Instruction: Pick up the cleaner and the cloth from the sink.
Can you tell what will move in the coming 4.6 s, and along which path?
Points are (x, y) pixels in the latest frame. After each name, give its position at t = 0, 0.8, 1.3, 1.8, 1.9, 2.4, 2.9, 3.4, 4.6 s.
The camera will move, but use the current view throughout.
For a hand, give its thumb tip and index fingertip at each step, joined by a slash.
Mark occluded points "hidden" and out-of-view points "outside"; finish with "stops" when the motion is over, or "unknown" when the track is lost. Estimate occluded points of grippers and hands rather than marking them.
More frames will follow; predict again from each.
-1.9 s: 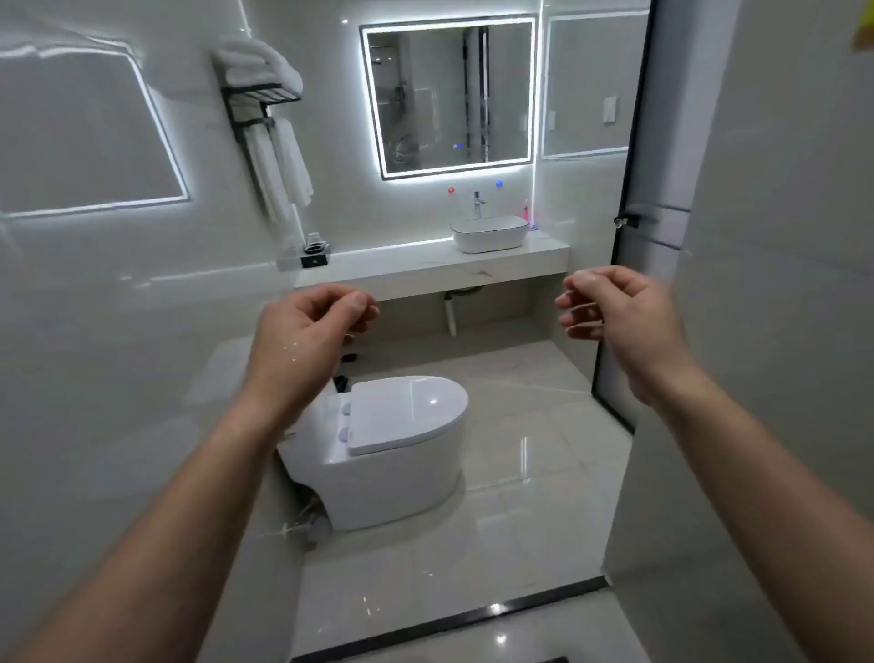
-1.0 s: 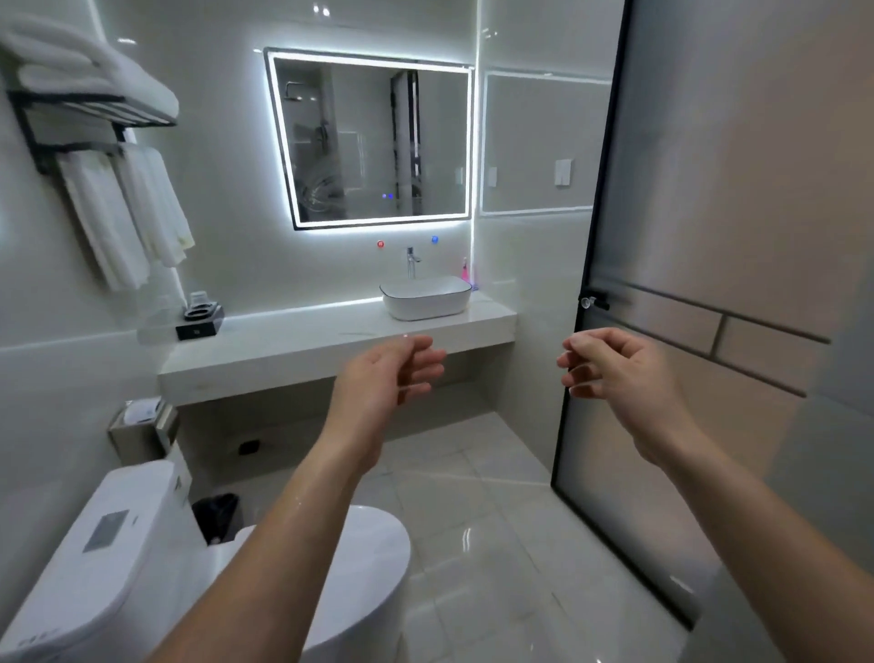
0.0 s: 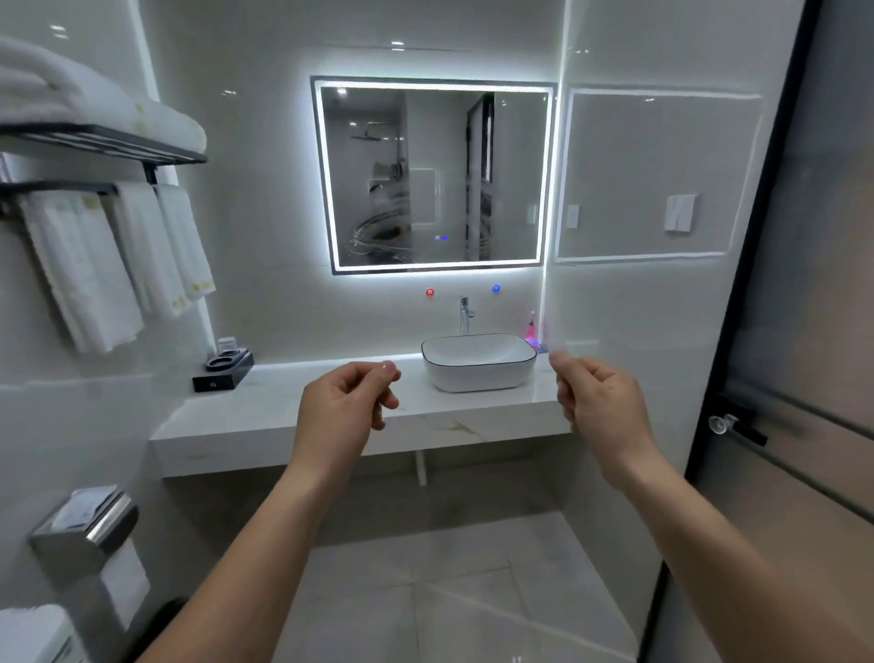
blue and white striped cloth: (537, 347) (537, 347) (537, 347) (537, 347) (537, 347) (537, 347) (537, 347) (537, 347) (514, 322)
left hand: (387, 360)/(401, 374) (420, 285)/(427, 290) (419, 288)/(424, 293) (449, 276)/(452, 279) (456, 278)/(460, 281) (469, 276)/(472, 279) (494, 284)/(497, 287) (517, 305)/(518, 308) (514, 316)/(517, 322)
right hand: (553, 349)/(576, 395) (488, 285)/(491, 302) (477, 287)/(480, 298) (494, 277)/(499, 285) (499, 280)/(503, 288) (509, 280)/(512, 286) (526, 283)/(523, 287) (534, 303)/(533, 310) (520, 311)/(519, 302)

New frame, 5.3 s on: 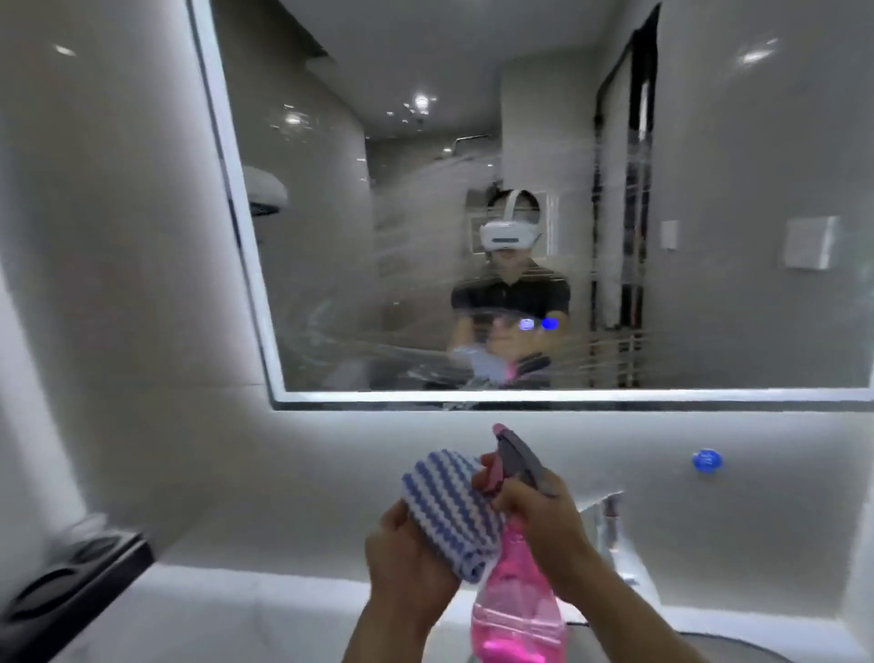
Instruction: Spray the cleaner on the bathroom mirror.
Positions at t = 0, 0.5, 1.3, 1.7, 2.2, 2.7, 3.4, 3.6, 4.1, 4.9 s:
pink spray bottle: (516, 567) (311, 582) (377, 427) (350, 410) (356, 445) (403, 448) (470, 388) (480, 376) (517, 400) (595, 454)
blue and white striped cloth: (453, 510) (264, 499) (265, 426) (264, 400) (262, 410) (289, 406) (343, 361) (355, 353) (366, 363) (413, 385)
left hand: (432, 494)/(461, 483) (217, 472)/(282, 451) (217, 406)/(273, 387) (225, 380)/(279, 369) (235, 398)/(280, 382) (252, 378)/(306, 376) (306, 337)/(352, 329) (316, 326)/(362, 320) (331, 336)/(381, 329) (375, 356)/(423, 349)
right hand: (498, 501)/(473, 469) (313, 472)/(300, 463) (365, 357)/(361, 368) (350, 344)/(345, 354) (352, 379)/(348, 386) (408, 384)/(404, 390) (472, 321)/(469, 325) (481, 311)/(475, 313) (525, 325)/(517, 329) (602, 379)/(598, 381)

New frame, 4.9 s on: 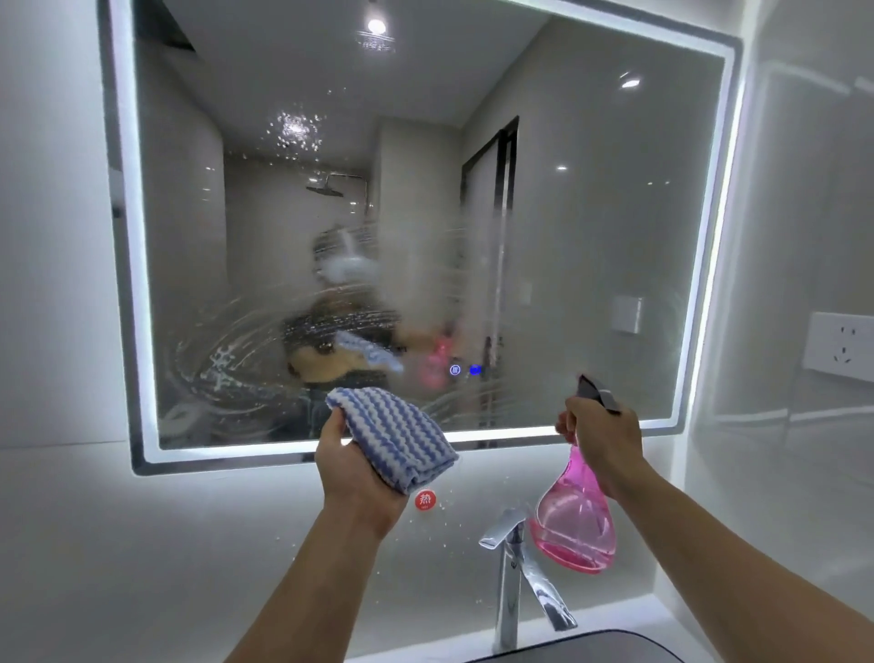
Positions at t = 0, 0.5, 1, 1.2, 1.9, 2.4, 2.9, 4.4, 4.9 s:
pink spray bottle: (578, 488) (631, 516) (704, 485) (732, 486) (752, 439) (778, 485) (767, 497) (608, 407) (592, 424)
blue and white striped cloth: (393, 436) (486, 447) (538, 428) (554, 430) (560, 431) (577, 434) (581, 437) (448, 397) (430, 409)
left hand: (348, 406)/(390, 397) (446, 413)/(480, 408) (503, 393)/(525, 387) (521, 400)/(545, 393) (518, 396)/(557, 392) (536, 399)/(576, 395) (544, 401)/(572, 395) (410, 365)/(437, 361) (389, 377)/(416, 370)
right hand: (568, 423)/(563, 425) (605, 445)/(609, 457) (685, 424)/(683, 429) (703, 422)/(702, 432) (740, 379)/(733, 383) (763, 422)/(751, 427) (752, 437)/(727, 424) (577, 343)/(587, 352) (555, 359)/(576, 368)

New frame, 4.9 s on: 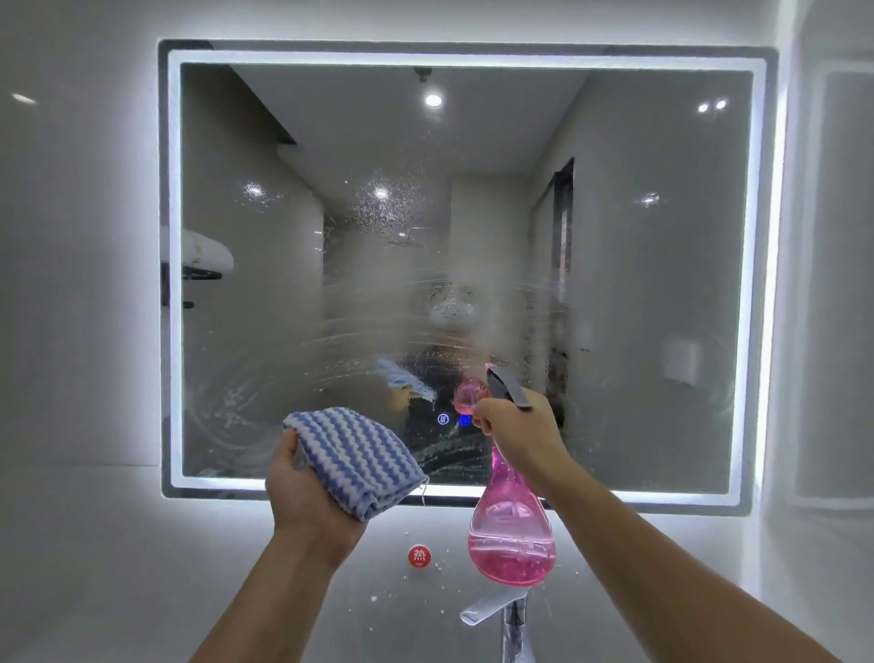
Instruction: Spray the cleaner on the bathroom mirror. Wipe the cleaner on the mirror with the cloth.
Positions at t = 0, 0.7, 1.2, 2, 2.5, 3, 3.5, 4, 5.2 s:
pink spray bottle: (511, 492) (449, 518) (315, 494) (231, 417) (245, 459) (268, 440) (253, 455) (261, 451) (248, 465)
blue and white striped cloth: (356, 459) (293, 482) (177, 476) (177, 245) (230, 495) (201, 257) (212, 298) (223, 341) (204, 386)
left hand: (306, 426)/(355, 420) (253, 443)/(293, 441) (147, 446)/(187, 435) (205, 258)/(201, 220) (219, 514)/(245, 484) (236, 271)/(220, 234) unknown
right hand: (483, 415)/(491, 426) (419, 443)/(415, 449) (305, 427)/(301, 433) (239, 373)/(227, 373) (250, 416)/(246, 418) (275, 397)/(257, 383) (253, 405)/(247, 409) (260, 407)/(253, 405) (246, 415)/(237, 416)

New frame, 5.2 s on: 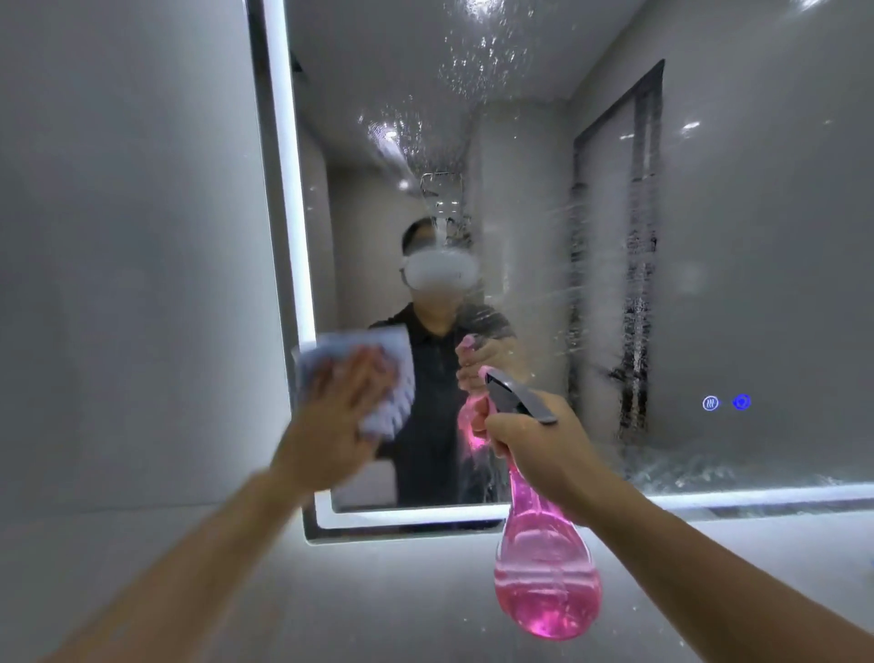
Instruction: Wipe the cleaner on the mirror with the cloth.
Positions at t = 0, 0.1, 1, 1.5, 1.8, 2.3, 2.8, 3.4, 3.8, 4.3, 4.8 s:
pink spray bottle: (541, 521) (544, 493) (666, 486) (737, 474) (769, 504) (836, 458) (856, 504) (715, 489) (728, 476) outside outside
blue and white striped cloth: (356, 383) (323, 229) (437, 440) (556, 232) (557, 514) (535, 76) (566, 461) (520, 462) (333, 251) (566, 455) (758, 258)
left hand: (385, 409)/(383, 348) (370, 269)/(349, 210) (433, 483)/(431, 451) (607, 260)/(592, 200) (561, 546)/(591, 507) (597, 79)/(570, 8) (593, 505)/(583, 492) (530, 493)/(563, 460) (389, 269)/(365, 206) (572, 480)/(614, 456) (784, 291)/(809, 226)
right hand: (487, 430)/(491, 437) (505, 407)/(514, 413) (623, 404)/(619, 410) (675, 389)/(704, 391) (697, 417)/(708, 414) (779, 374)/(772, 372) (780, 409)/(777, 420) (650, 409)/(678, 422) (677, 393)/(659, 388) outside outside

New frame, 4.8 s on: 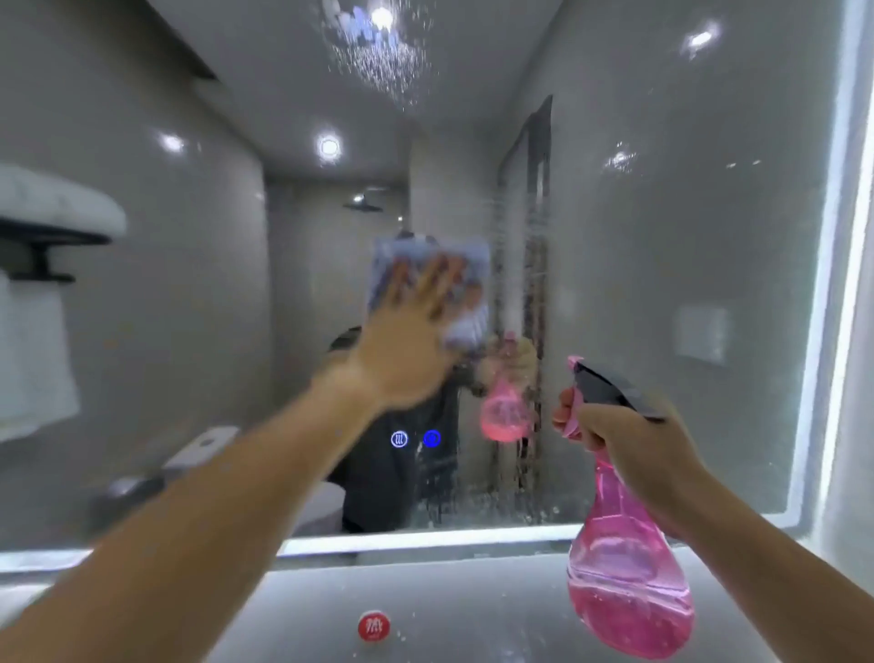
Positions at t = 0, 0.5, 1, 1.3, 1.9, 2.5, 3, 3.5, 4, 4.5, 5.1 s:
pink spray bottle: (623, 525) (670, 559) (684, 581) (669, 573) (780, 553) (818, 510) (774, 530) (574, 531) (728, 538) (808, 549) outside
blue and white striped cloth: (430, 293) (352, 287) (500, 537) (384, 321) (499, 546) (619, 270) (492, 295) (407, 568) (469, 295) (512, 417) (617, 527)
left hand: (463, 327)/(471, 262) (390, 316)/(399, 252) (520, 572)/(532, 523) (400, 366)/(432, 314) (515, 567)/(517, 569) (653, 299)/(666, 237) (500, 330)/(520, 281) (367, 592)/(388, 554) (512, 323)/(504, 262) (511, 448)/(546, 396) (637, 572)/(671, 549)
right hand: (574, 427)/(594, 451) (614, 456)/(628, 465) (628, 486)/(624, 492) (616, 469)/(607, 460) (726, 469)/(714, 467) (762, 430)/(760, 438) (710, 452)/(708, 458) (538, 460)/(562, 487) (684, 451)/(673, 448) (763, 466)/(742, 457) outside/(845, 429)

